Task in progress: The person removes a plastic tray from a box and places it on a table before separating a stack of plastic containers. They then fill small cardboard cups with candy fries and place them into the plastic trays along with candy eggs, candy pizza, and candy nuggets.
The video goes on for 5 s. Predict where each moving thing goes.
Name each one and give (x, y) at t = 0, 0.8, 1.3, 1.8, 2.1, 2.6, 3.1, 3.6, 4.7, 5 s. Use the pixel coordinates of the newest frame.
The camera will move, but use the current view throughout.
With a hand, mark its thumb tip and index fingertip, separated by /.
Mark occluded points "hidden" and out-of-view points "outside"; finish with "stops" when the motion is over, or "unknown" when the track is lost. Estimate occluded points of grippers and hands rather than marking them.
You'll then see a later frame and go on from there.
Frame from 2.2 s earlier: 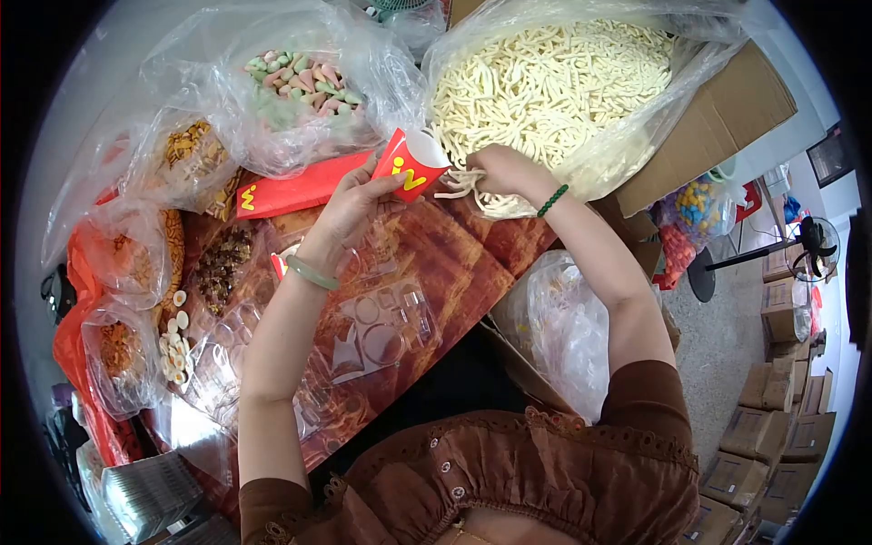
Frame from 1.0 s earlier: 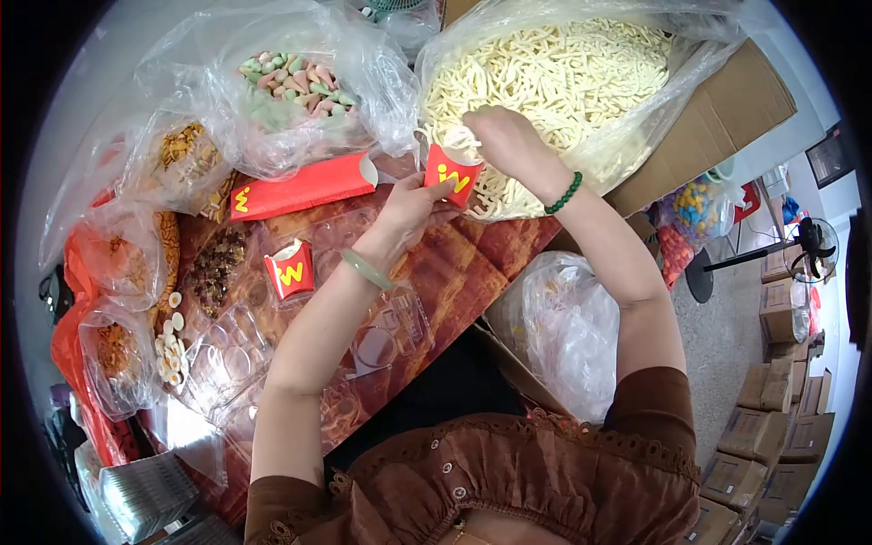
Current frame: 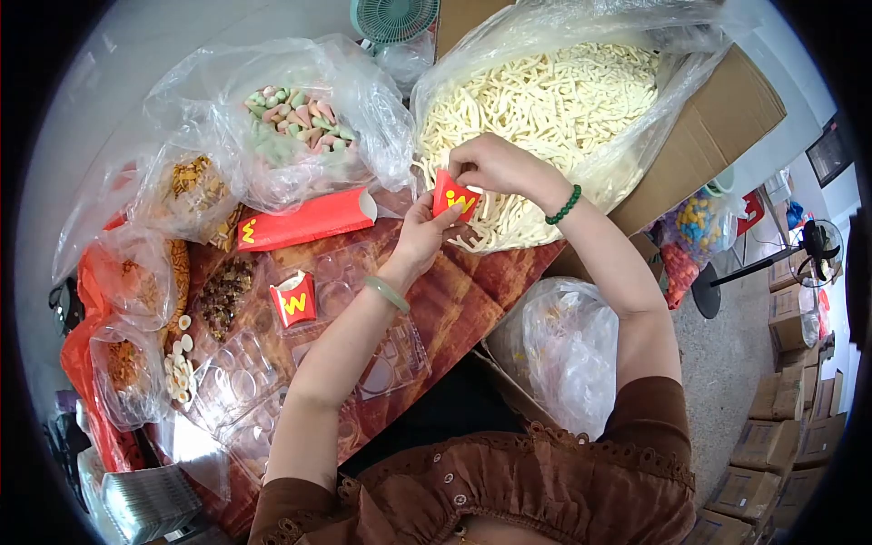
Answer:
red cardboard fry cup: (455, 199) (443, 205) (449, 218) (433, 215) (429, 230) (405, 252) (360, 297) (316, 322) (329, 380) (327, 368)
handful of pale candy fries: (446, 176) (448, 182) (441, 186) (435, 190) (430, 200) (405, 218) (349, 257) (294, 284) (324, 358) (327, 349)
left hand: (457, 205)/(455, 194) (443, 209)/(442, 190) (453, 222)/(452, 203) (433, 221)/(432, 199) (425, 236)/(427, 215) (412, 260)/(409, 235) (367, 307)/(359, 281) (324, 331)/(311, 307) (362, 410)/(361, 402) (366, 395)/(361, 385)
right hand: (461, 181)/(454, 168) (478, 192)/(475, 177) (454, 211)/(450, 198) (471, 194)/(471, 188) (469, 197)/(459, 185) (418, 250)/(411, 238) (364, 291)/(353, 285) (300, 317)/(289, 306) (317, 370)/(313, 361) (337, 328)/(336, 320)

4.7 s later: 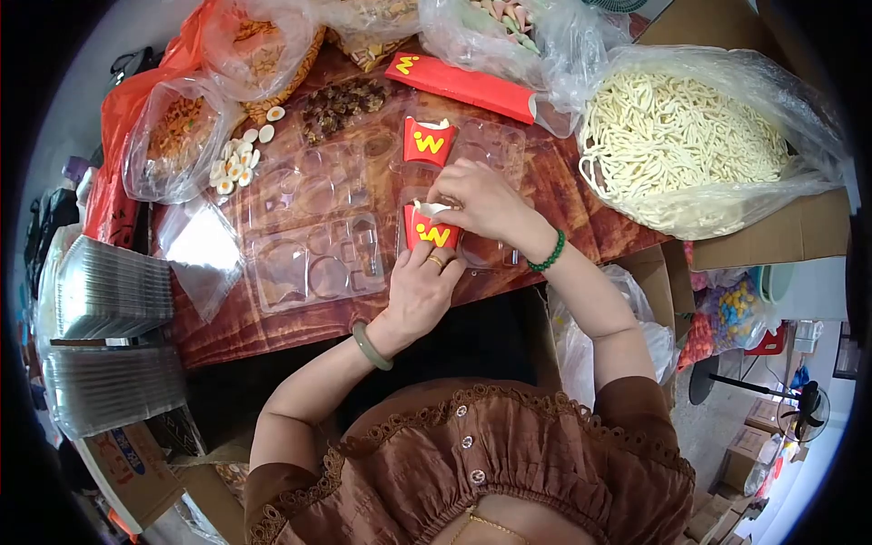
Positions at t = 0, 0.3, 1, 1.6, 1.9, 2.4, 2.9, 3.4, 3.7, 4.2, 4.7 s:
red cardboard fry cup: (431, 229) (449, 206) (517, 192) stops
red cardboard fry cup: hidden hidden (532, 99) (582, 92) (579, 106) (574, 127) (582, 151) (579, 161) (581, 165) (614, 154) (613, 151)
handful of pale candy fries: (431, 208) (442, 200) stops
handful of pale candy fries: hidden hidden hidden hidden hidden hidden hidden (599, 137) (610, 132) (629, 132) (630, 134)
left hand: (454, 274)/(459, 265) (473, 259)/(477, 244) (526, 124)/(538, 84) (562, 111)/(574, 83) (572, 97)/(573, 94) (565, 118)/(570, 114) (576, 144)/(581, 137) (575, 154)/(579, 146) (579, 160)/(582, 153) (618, 152)/(614, 145) (614, 152)/(609, 136)
right hand: (436, 209)/(436, 198) (486, 179)/(487, 173) (538, 117)/(537, 116) (605, 128)/(606, 121) (613, 131)/(611, 122) (593, 124)/(600, 119) (602, 150)/(615, 140) (606, 152)/(604, 136) (612, 144)/(615, 130) (636, 142)/(639, 126) (633, 139)/(634, 124)

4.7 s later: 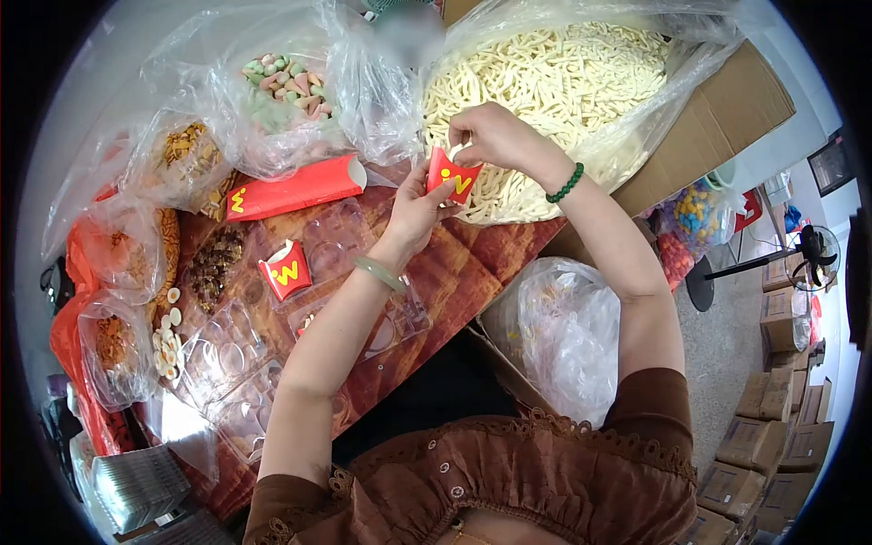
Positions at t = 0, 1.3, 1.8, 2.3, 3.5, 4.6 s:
red cardboard fry cup: (452, 176) (438, 203) (407, 226) (355, 244) (317, 340) (315, 336)
handful of pale candy fries: (456, 151) (442, 183) (402, 199) (354, 225) (298, 308) (302, 317)
left hand: (452, 179)/(444, 160) (432, 213)/(427, 183) (408, 226)/(402, 200) (351, 257)/(345, 226) (318, 340)/(311, 310) (310, 345)/(305, 312)
right hand: (462, 155)/(456, 137) (474, 165)/(471, 163) (418, 217)/(411, 210) (416, 207)/(422, 196) (327, 328)/(319, 325) (325, 310)/(313, 312)

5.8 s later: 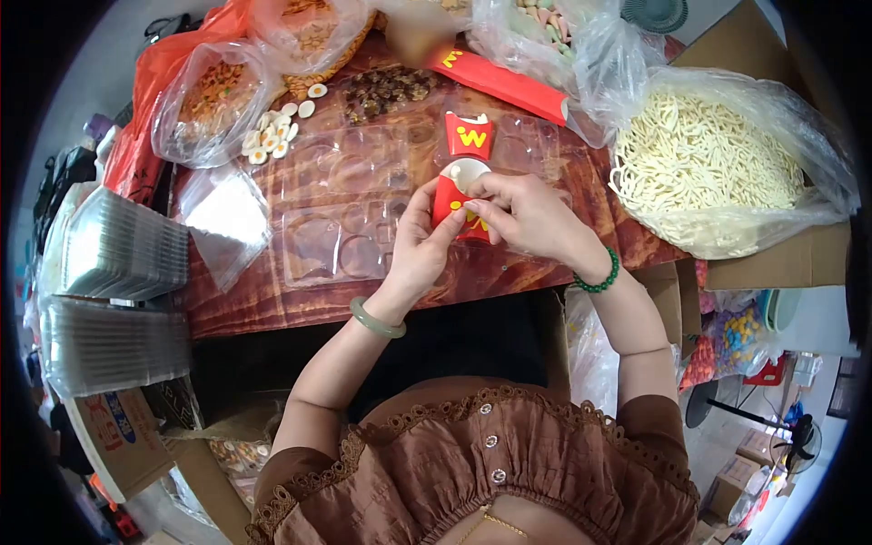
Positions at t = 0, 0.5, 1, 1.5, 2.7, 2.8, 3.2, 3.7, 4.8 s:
red cardboard fry cup: (462, 204) (304, 159) (312, 166) stops
red cardboard fry cup: hidden hidden hidden (559, 106) (583, 102) (580, 106) (587, 132) (612, 187) (652, 172)
handful of pale candy fries: (465, 176) (376, 157) (310, 148) (327, 139) hidden hidden hidden hidden hidden
handful of pale candy fries: hidden hidden hidden hidden hidden hidden hidden (637, 162) (665, 154)
left hand: (461, 208)/(452, 176) (314, 186)/(279, 148) (320, 178)/(294, 146) (542, 115)/(561, 83) (592, 107)/(590, 94) (583, 106)/(585, 95) (590, 133)/(589, 118) (614, 191)/(618, 173) (657, 180)/(653, 165)
right hand: (479, 203)/(475, 202) (303, 150)/(310, 158) (359, 112)/(364, 102) (565, 121)/(568, 122) (655, 136)/(658, 128) (664, 128)/(680, 123) (660, 119)/(671, 114) (637, 173)/(656, 161) (668, 165)/(675, 151)

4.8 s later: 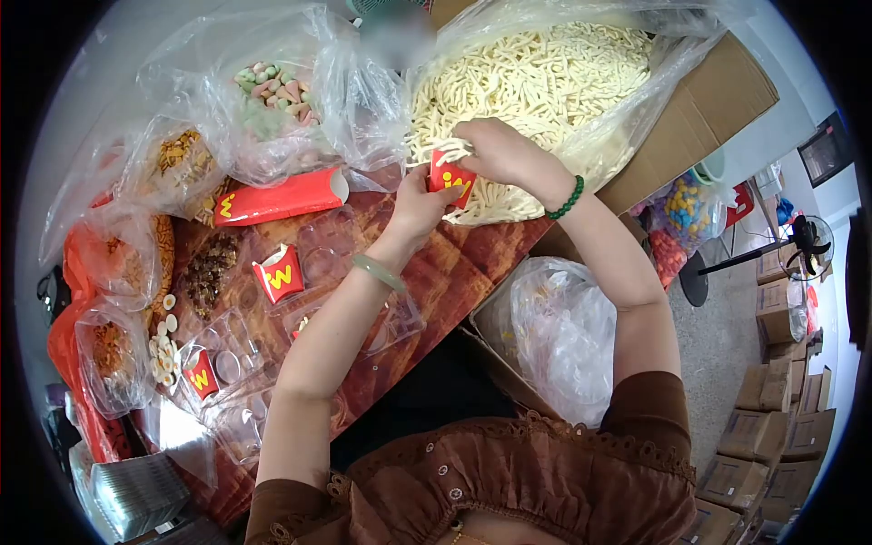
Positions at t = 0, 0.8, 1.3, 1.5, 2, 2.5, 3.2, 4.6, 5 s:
red cardboard fry cup: (452, 178) (458, 190) (451, 197) (449, 201) (431, 217) (404, 236) (396, 259) (383, 299) (376, 307)
handful of pale candy fries: (452, 150) (454, 159) (456, 173) (450, 177) (421, 189) (390, 204) (396, 234) (379, 272) (372, 281)
left hand: (460, 185)/(451, 169) (464, 195)/(458, 176) (460, 201)/(451, 178) (456, 207)/(447, 183) (439, 223)/(427, 193) (415, 244)/(406, 210) (401, 272)/(390, 236) (379, 310)/(377, 275) (374, 319)/(372, 286)
right hand: (462, 160)/(462, 137) (467, 174)/(467, 156) (462, 188)/(453, 168) (453, 182)/(448, 168) (439, 195)/(433, 185) (423, 222)/(417, 215) (410, 218)/(402, 207) (409, 273)/(406, 264) (367, 255)/(354, 236)

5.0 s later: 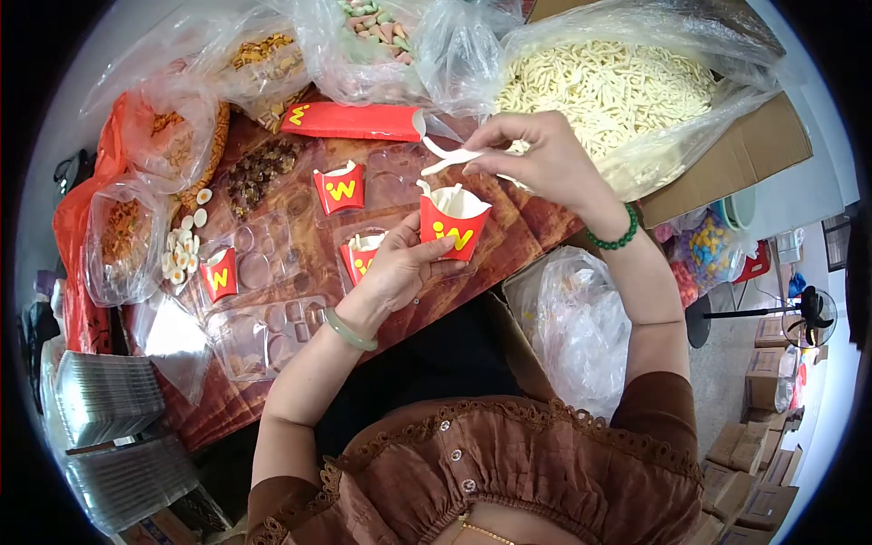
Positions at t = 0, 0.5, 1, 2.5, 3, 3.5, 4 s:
red cardboard fry cup: (452, 229) (410, 225) (337, 242) (254, 348) (272, 341) stops
handful of pale candy fries: (455, 203) (401, 193) (335, 212) hidden (254, 326) (257, 324) (261, 320)
left hand: (450, 238)/(450, 211) (414, 236)/(405, 204) (346, 252)/(331, 222) (283, 382)/(219, 370) (297, 364)/(253, 357) (294, 358)/(256, 351) (175, 271)/(166, 262)
right hand: (478, 165)/(471, 146) (434, 209)/(422, 204) (339, 244)/(337, 237) (233, 350)/(240, 343) (258, 342)/(256, 330) (253, 340)/(253, 326) (197, 213)/(193, 206)

